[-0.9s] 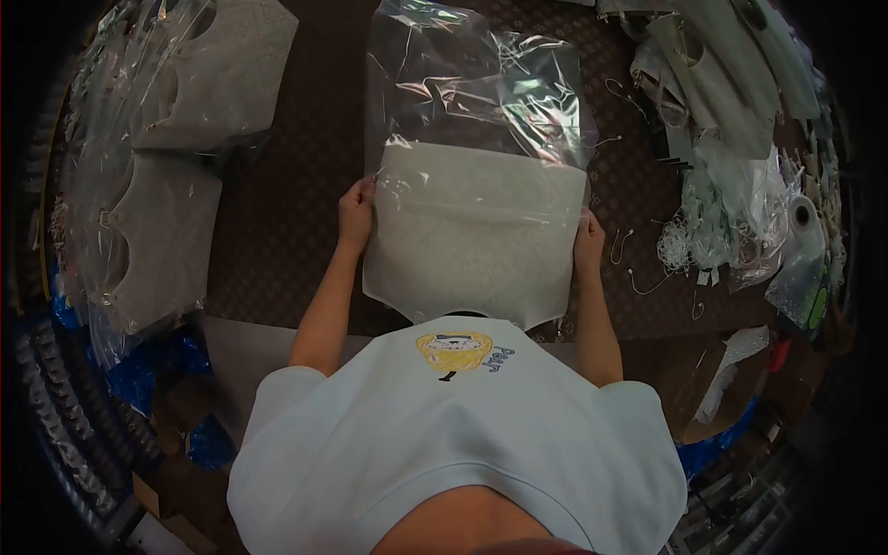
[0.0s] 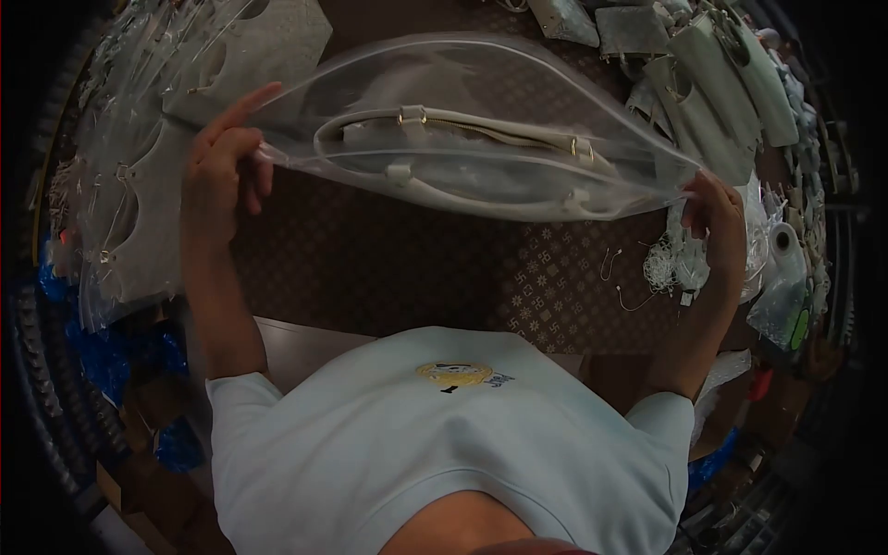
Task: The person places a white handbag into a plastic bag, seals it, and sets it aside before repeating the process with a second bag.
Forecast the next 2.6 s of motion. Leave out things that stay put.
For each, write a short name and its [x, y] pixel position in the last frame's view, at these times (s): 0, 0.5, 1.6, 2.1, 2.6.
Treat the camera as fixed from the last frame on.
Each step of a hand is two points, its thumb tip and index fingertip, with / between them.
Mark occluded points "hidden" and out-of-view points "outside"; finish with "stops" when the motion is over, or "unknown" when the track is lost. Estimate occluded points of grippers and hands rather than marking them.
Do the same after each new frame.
white handbag: [461, 155] [454, 191] [454, 200] [473, 218] [483, 213]
clear plastic zip bag: [469, 132] [460, 175] [453, 169] [477, 196] [483, 189]
left hand: [250, 131]/[279, 95] [228, 148]/[219, 95] [242, 142]/[241, 143] [216, 217]/[214, 215] [214, 215]/[212, 210]
right hand: [703, 170]/[684, 189] [722, 177]/[723, 169] [680, 194]/[684, 187] [696, 202]/[709, 179] [669, 196]/[675, 188]

